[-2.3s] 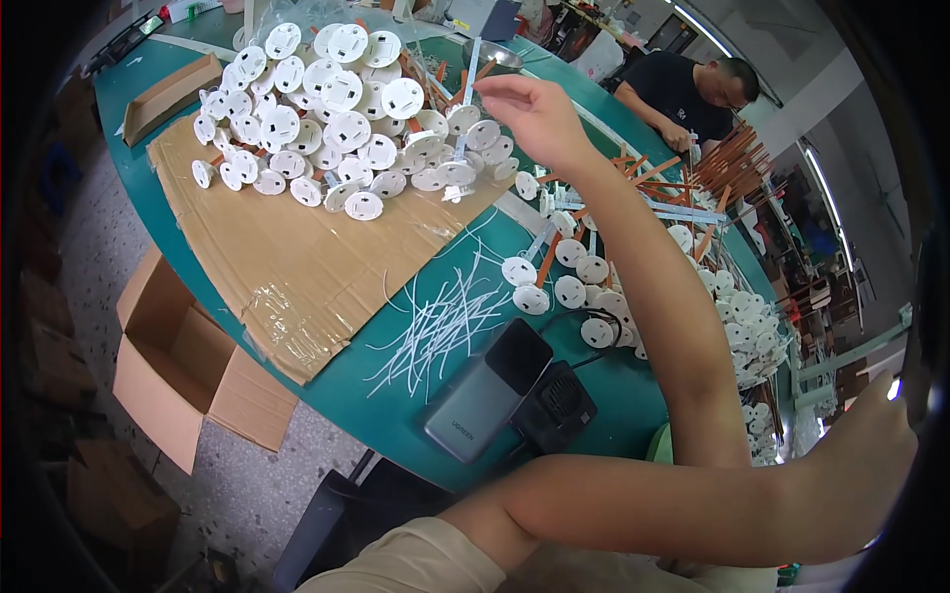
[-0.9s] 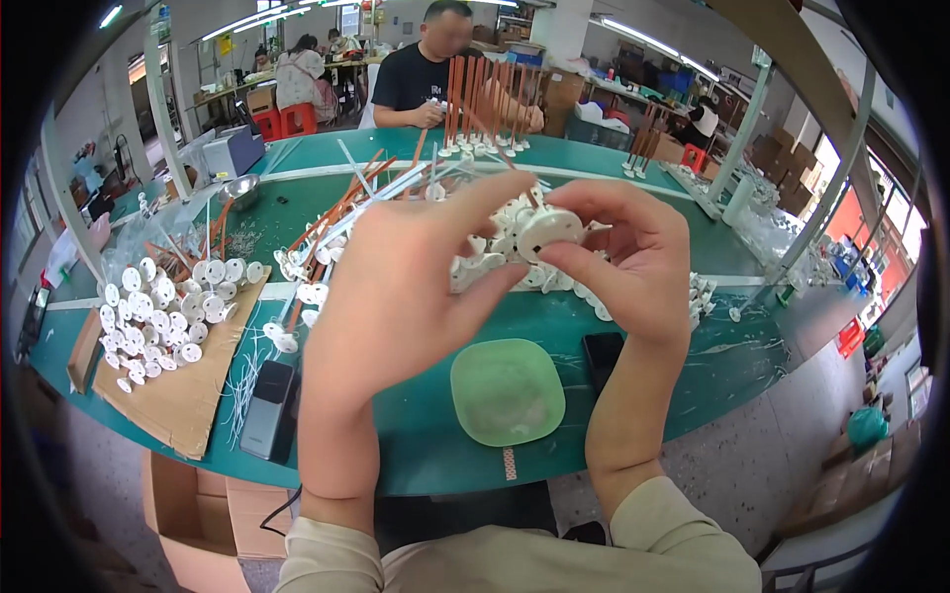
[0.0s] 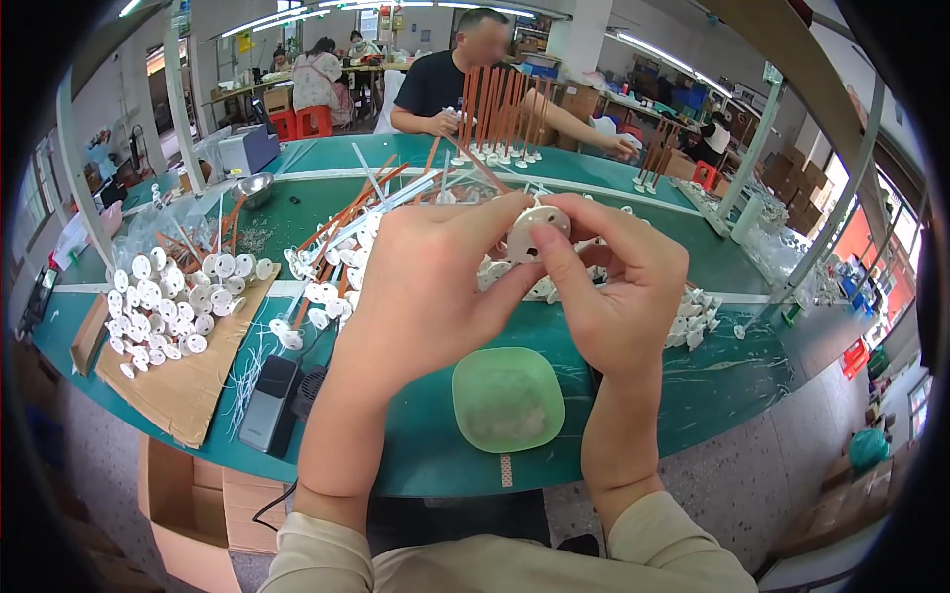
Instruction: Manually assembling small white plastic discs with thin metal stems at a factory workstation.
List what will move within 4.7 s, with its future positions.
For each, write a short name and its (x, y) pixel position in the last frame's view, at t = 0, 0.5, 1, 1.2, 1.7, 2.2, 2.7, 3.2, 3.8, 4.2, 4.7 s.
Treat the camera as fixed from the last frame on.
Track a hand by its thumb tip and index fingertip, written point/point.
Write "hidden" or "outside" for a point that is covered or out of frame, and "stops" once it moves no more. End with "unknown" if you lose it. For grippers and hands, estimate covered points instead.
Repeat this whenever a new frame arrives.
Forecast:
white disc with thin LED stem: (537, 234) (522, 227) (509, 226) (504, 233) (516, 224) (489, 190) (494, 200) (499, 209) (501, 189) (516, 229) (530, 196)
left hand: (525, 264)/(534, 208) (514, 257)/(533, 184) (501, 250)/(523, 180) (495, 254)/(522, 188) (496, 247)/(523, 187) (488, 221)/(493, 157) (439, 216)/(440, 161) (525, 227)/(525, 166) (521, 230)/(503, 155) (505, 253)/(531, 172) (492, 212)/(499, 173)
right hand: (536, 232)/(546, 194) (542, 222)/(548, 198) (535, 227)/(537, 203) (529, 229)/(536, 208) (530, 220)/(538, 209) (579, 211)/(574, 209) (705, 385)/(709, 380) (559, 387)/(555, 371) (525, 420)/(523, 415) (560, 257)/(567, 210) (534, 209)/(555, 184)

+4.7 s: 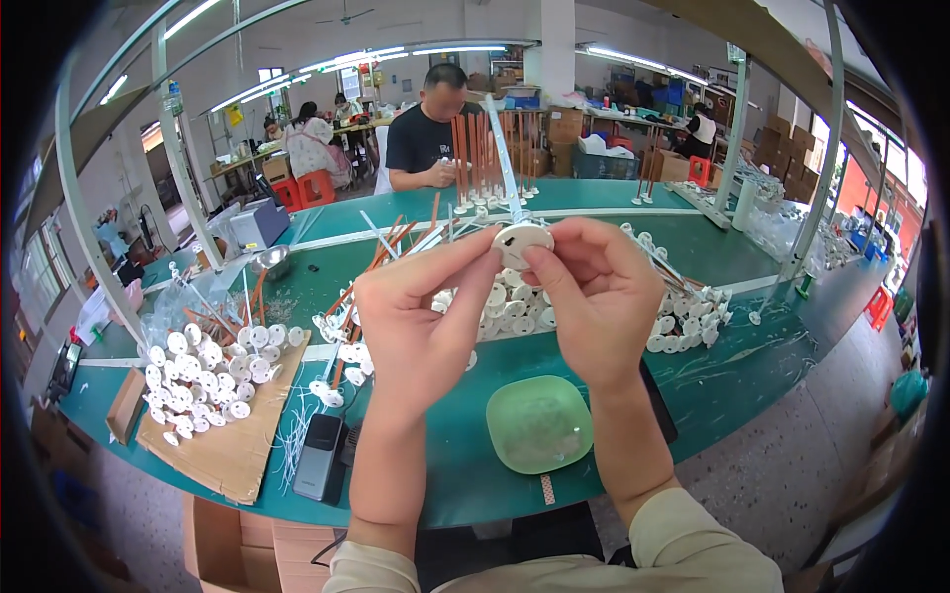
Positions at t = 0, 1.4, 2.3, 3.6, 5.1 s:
white disc with thin LED stem: (522, 245) (530, 241) hidden (395, 275) (443, 298)
left hand: (494, 264)/(494, 231) (507, 257)/(488, 223) (439, 300)/(430, 268) (450, 255)/(436, 260) (473, 269)/(496, 283)
right hand: (528, 255)/(541, 230) (538, 256)/(560, 241) (525, 397)/(524, 391) (516, 338)/(526, 330) (522, 278)/(518, 273)

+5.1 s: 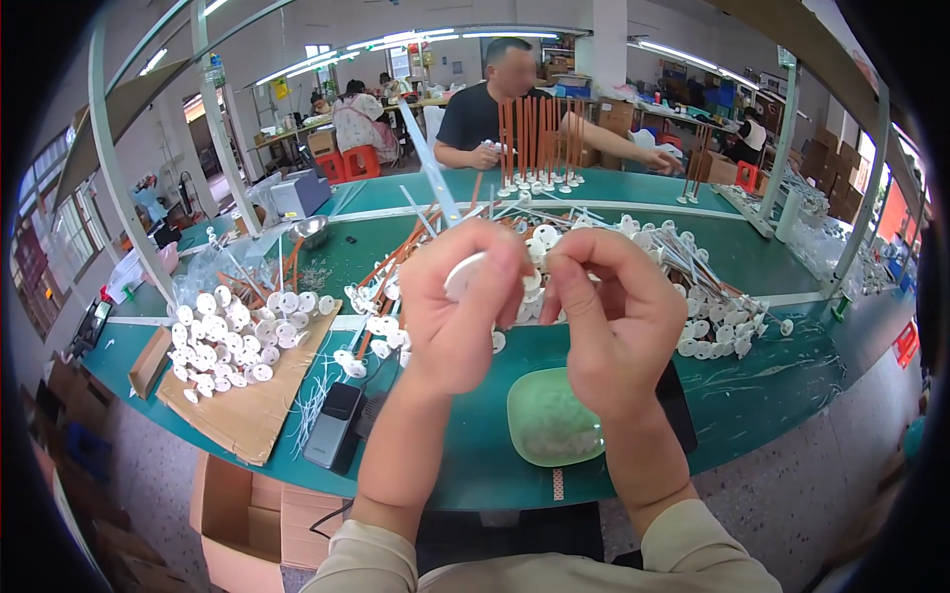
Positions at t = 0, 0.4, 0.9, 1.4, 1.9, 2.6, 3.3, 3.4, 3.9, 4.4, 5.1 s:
white disc with thin LED stem: (471, 276) (515, 249) (532, 260) (511, 259) (525, 255) (469, 266) (493, 296) (508, 283) (385, 257) (269, 280) (244, 315)
left hand: (503, 248)/(527, 265) (450, 251)/(531, 219) (561, 353)/(527, 207) (540, 265)/(532, 239) (542, 268)/(539, 231) (484, 243)/(496, 218) (507, 299)/(500, 187) (501, 309)/(469, 168) (549, 398)/(546, 391) (581, 506)/(577, 477) (639, 546)/(643, 533)
right hand: (555, 263)/(551, 257) (532, 273)/(541, 265) (547, 277)/(551, 267) (584, 255)/(591, 230) (573, 256)/(574, 237) (520, 279)/(533, 268) (484, 311)/(494, 260) (487, 300)/(502, 250) (392, 274)/(395, 237) (266, 295)/(262, 271) (386, 269)/(387, 265)

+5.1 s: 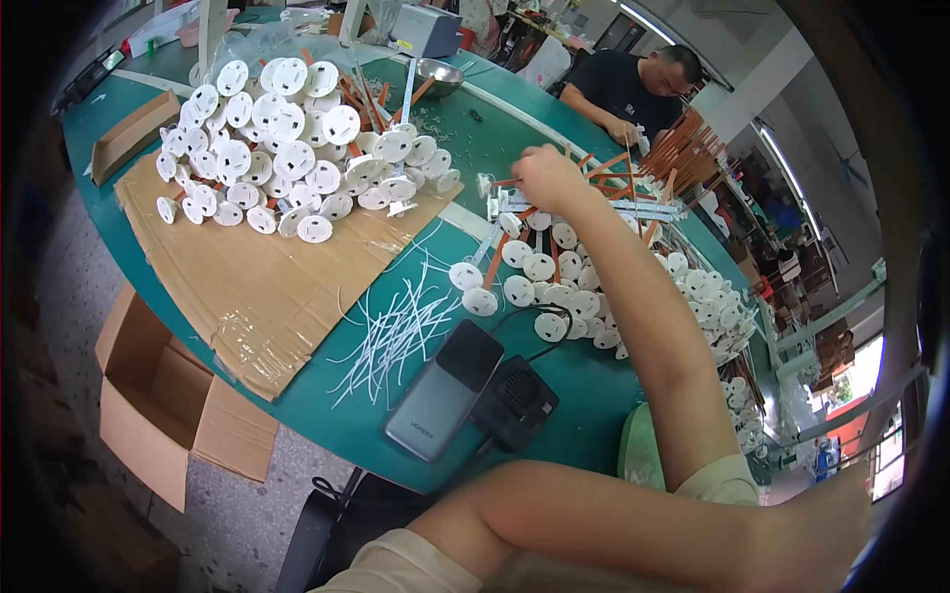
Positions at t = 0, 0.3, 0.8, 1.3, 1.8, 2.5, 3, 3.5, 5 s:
white disc with thin LED stem: (487, 187) (552, 67) (818, 394) (808, 424) (809, 407) (811, 410) (809, 408) (818, 355) (819, 335)
black smartphone: hidden hidden hidden (755, 475) (755, 475) (755, 475) (755, 475) (755, 475) (731, 471)
left hand: (807, 577)/(805, 571) (806, 533)/(802, 527) (822, 409)/(870, 347) (801, 432)/(827, 418) (796, 408)/(822, 394) (797, 420)/(825, 403) (802, 415)/(830, 400) (812, 366)/(830, 346) (810, 349)/(828, 315)
right hand: (524, 181)/(525, 177) (591, 103)/(590, 95) (824, 346)/(839, 331) (812, 424)/(836, 401) (808, 409)/(836, 399) (815, 408)/(833, 398) (813, 408)/(829, 397) (656, 456)/(655, 435) (697, 458)/(712, 461)

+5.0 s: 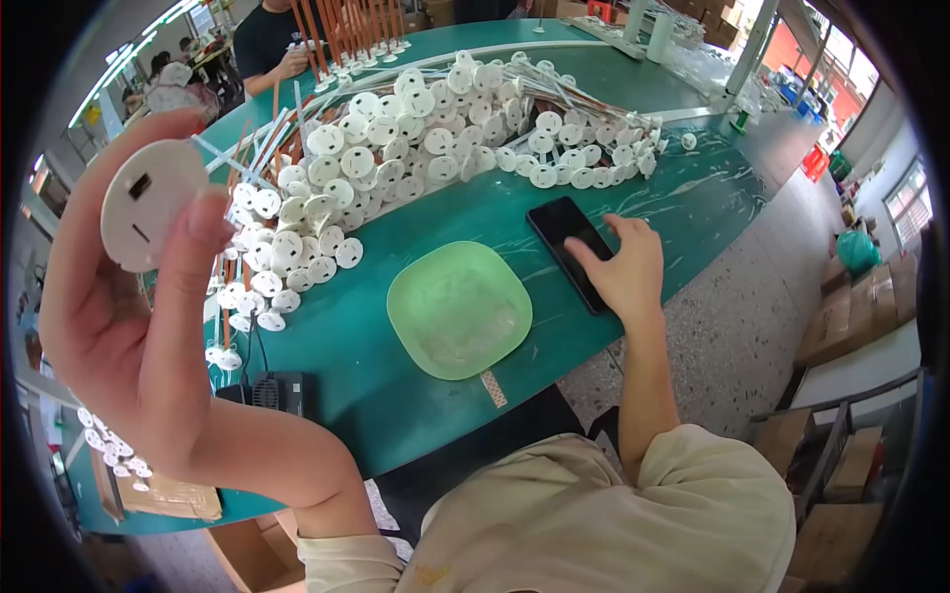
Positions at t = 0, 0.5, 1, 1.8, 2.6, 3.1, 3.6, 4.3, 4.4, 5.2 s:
white disc with thin LED stem: (154, 205) (170, 206) (221, 185) (212, 165) (218, 170) (114, 285) (150, 271) (168, 221) (188, 211) (374, 218)
black smartphone: (572, 252) (576, 248) (574, 249) (570, 250) (577, 241) (626, 300) stops
left hand: (186, 206)/(173, 134) (198, 194)/(183, 118) (255, 191)/(234, 106) (247, 196)/(237, 121) (249, 197)/(230, 117) (160, 276)/(109, 195) (182, 275)/(134, 205) (210, 222)/(176, 162) (229, 209)/(196, 151) (407, 227)/(389, 188)
right hand: (572, 241)/(601, 223) (561, 274)/(604, 235) (561, 273)/(606, 219) (563, 273)/(602, 214) (572, 256)/(592, 222) (475, 347)/(465, 333) (463, 335)/(464, 325) (433, 257)/(411, 228) (433, 252)/(416, 197) (421, 262)/(462, 140)

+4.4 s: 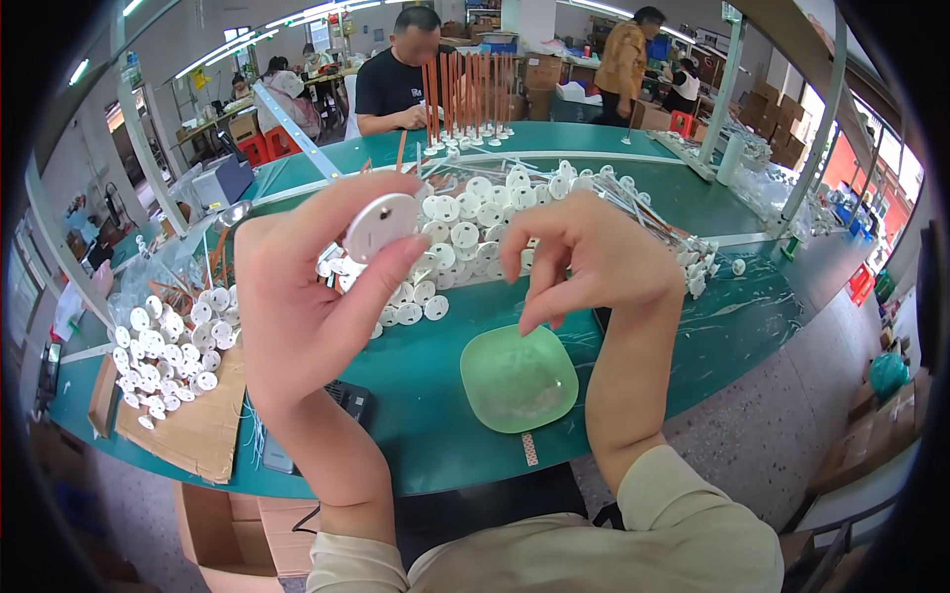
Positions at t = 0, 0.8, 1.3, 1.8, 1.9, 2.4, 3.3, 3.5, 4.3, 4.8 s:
white disc with thin LED stem: (382, 227) (508, 281) (488, 250) (492, 215) (489, 211) (478, 176) (498, 172) (498, 175) (508, 150) (319, 237)
left hand: (412, 240)/(404, 190) (528, 293)/(524, 265) (504, 267)/(496, 232) (495, 241)/(483, 188) (495, 234)/(479, 175) (484, 204)/(466, 127) (466, 213)/(472, 125) (463, 222)/(477, 143) (477, 219)/(483, 170) (476, 287)/(455, 219)
right hand: (528, 316)/(525, 275) (528, 318)/(572, 247) (523, 285)/(531, 242) (535, 202)/(541, 192) (536, 193)/(543, 188) (506, 205)/(515, 200) (486, 213)/(488, 201) (492, 219)/(495, 197) (529, 185)/(536, 126) (314, 240)/(314, 209)

